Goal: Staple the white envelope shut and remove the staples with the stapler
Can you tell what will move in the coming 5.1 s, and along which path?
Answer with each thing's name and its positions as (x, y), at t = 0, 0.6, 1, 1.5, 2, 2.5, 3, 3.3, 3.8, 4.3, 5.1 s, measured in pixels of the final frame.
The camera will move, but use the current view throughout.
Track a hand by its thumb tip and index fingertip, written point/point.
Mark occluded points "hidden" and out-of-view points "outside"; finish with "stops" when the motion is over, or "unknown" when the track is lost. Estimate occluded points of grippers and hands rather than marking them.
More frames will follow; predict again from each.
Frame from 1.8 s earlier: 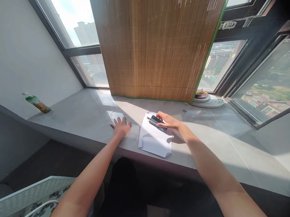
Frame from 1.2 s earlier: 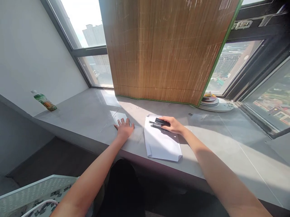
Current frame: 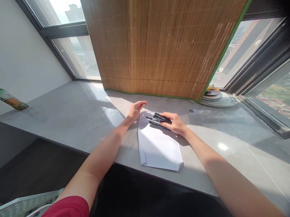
black and orange stapler: (160, 121) (162, 118) (162, 118) (162, 119) (162, 117) (165, 117) (162, 118) (166, 112) (180, 108) (175, 113) (178, 115)
white envelope: (159, 142) (159, 142) (159, 142) (159, 142) (159, 142) (159, 142) (159, 142) (159, 142) (159, 142) (150, 137) (154, 138)
strip of staples: (144, 104) (153, 116) (153, 116) (154, 117) (153, 117) (155, 119) hidden hidden hidden hidden hidden
left hand: (144, 104)/(147, 103) (155, 119)/(152, 116) (154, 117)/(151, 116) (155, 118)/(151, 117) (154, 119)/(152, 118) (153, 118)/(152, 118) (156, 116)/(152, 112) (152, 111)/(152, 109) (147, 112)/(148, 113) (146, 109)/(145, 110) (148, 110)/(149, 111)
right hand: (160, 123)/(157, 119) (162, 121)/(158, 116) (162, 121)/(158, 116) (162, 121)/(158, 116) (163, 120)/(160, 115) (165, 120)/(161, 115) (161, 120)/(158, 115) (166, 114)/(165, 109) (183, 109)/(181, 103) (175, 107)/(176, 113) (180, 105)/(179, 115)

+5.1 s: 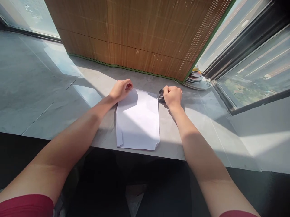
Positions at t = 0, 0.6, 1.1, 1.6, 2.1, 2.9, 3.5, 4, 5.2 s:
black and orange stapler: (162, 95) (160, 96) (159, 96) (167, 96) (176, 96) (165, 96) (147, 93) (140, 102) (140, 102)
left hand: (132, 88)/(132, 90) (131, 88)/(132, 89) (131, 88)/(132, 90) (131, 88)/(132, 90) (130, 88)/(132, 90) (130, 90)/(131, 90) (131, 90)/(131, 90) (127, 83)/(128, 87) (129, 85)/(128, 89)
right hand: (165, 84)/(163, 96) (162, 86)/(161, 96) (162, 88)/(160, 98) (159, 90)/(160, 98) (157, 92)/(158, 97) (163, 91)/(166, 94) (147, 92)/(149, 91) (156, 91)/(154, 93) (160, 98)/(155, 99)

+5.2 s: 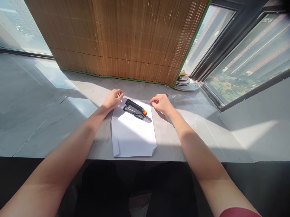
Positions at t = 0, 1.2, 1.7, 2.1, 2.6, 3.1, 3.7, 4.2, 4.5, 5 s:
black and orange stapler: (135, 109) (165, 108) (167, 109) (167, 109) (167, 109) (167, 109) (158, 110) (101, 106) (94, 108) (94, 108)
white envelope: (133, 128) (165, 126) (166, 125) (166, 125) (166, 125) (166, 125) (158, 127) (96, 127) (89, 128) (89, 128)
strip of staples: (167, 95) (167, 95) (167, 95) (167, 95) (166, 96) hidden hidden hidden (96, 94) (99, 92)
left hand: (123, 94)/(122, 98) (114, 86)/(117, 91) (115, 86)/(117, 92) (115, 86)/(117, 92) (116, 86)/(117, 92) (112, 101)/(114, 102) (74, 118)/(66, 111) (75, 118)/(66, 111) (71, 118)/(66, 112) (67, 118)/(66, 112)
right hand: (154, 103)/(149, 104) (165, 114)/(162, 104) (192, 91)/(194, 101) unknown

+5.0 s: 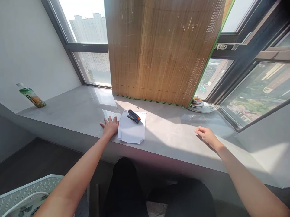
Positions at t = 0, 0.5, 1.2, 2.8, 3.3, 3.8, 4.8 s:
black and orange stapler: (134, 116) (134, 116) (134, 116) (145, 119) (164, 123) stops
white envelope: (132, 127) (132, 127) (132, 127) (145, 131) (165, 136) stops
left hand: (117, 121)/(115, 118) (115, 120)/(115, 118) (114, 120)/(114, 118) (145, 127)/(139, 120) (163, 131)/(158, 123) (148, 120)/(146, 115) (146, 128)/(150, 124)
right hand: (194, 130)/(200, 134) (199, 131)/(209, 136) (202, 129)/(212, 135) unknown

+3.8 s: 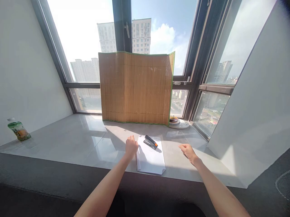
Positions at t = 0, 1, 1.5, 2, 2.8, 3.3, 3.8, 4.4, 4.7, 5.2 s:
black and orange stapler: (151, 143) (150, 142) (151, 145) (151, 146) (151, 146) (151, 146) (151, 146) (150, 145) (151, 142) (142, 144)
left hand: (135, 142)/(134, 137) (133, 151)/(137, 146) (134, 154)/(139, 152) (135, 155)/(139, 152) (135, 155)/(138, 153) (135, 156)/(138, 153) (135, 155)/(138, 153) (136, 154)/(139, 153) (127, 140)/(132, 139) (130, 142)/(133, 141)
right hand: (179, 146)/(186, 150) (151, 147)/(152, 144) (153, 149)/(152, 145) (156, 143)/(153, 143) (163, 140)/(161, 138) unknown

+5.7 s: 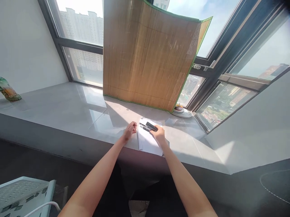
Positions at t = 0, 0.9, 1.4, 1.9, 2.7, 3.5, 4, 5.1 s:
black and orange stapler: (150, 128) (153, 127) (153, 127) (153, 127) (153, 127) (151, 126) (152, 121) (152, 120)
strip of staples: (127, 109) (127, 109) (127, 109) (127, 109) (129, 108) (146, 111) (146, 113) (147, 117)
left hand: (137, 126)/(136, 127) (136, 121)/(139, 123) (141, 125)/(139, 129) (141, 125)/(139, 129) (127, 110)/(131, 107) (146, 111)/(147, 112) (148, 113)/(149, 113) (148, 119)/(147, 119)
right hand: (151, 128)/(151, 126) (140, 129)/(137, 129) (173, 122)/(174, 120) (172, 119)/(174, 119) (162, 121)/(165, 122) (151, 130)/(147, 124) (152, 123)/(150, 119) (152, 123)/(150, 118)

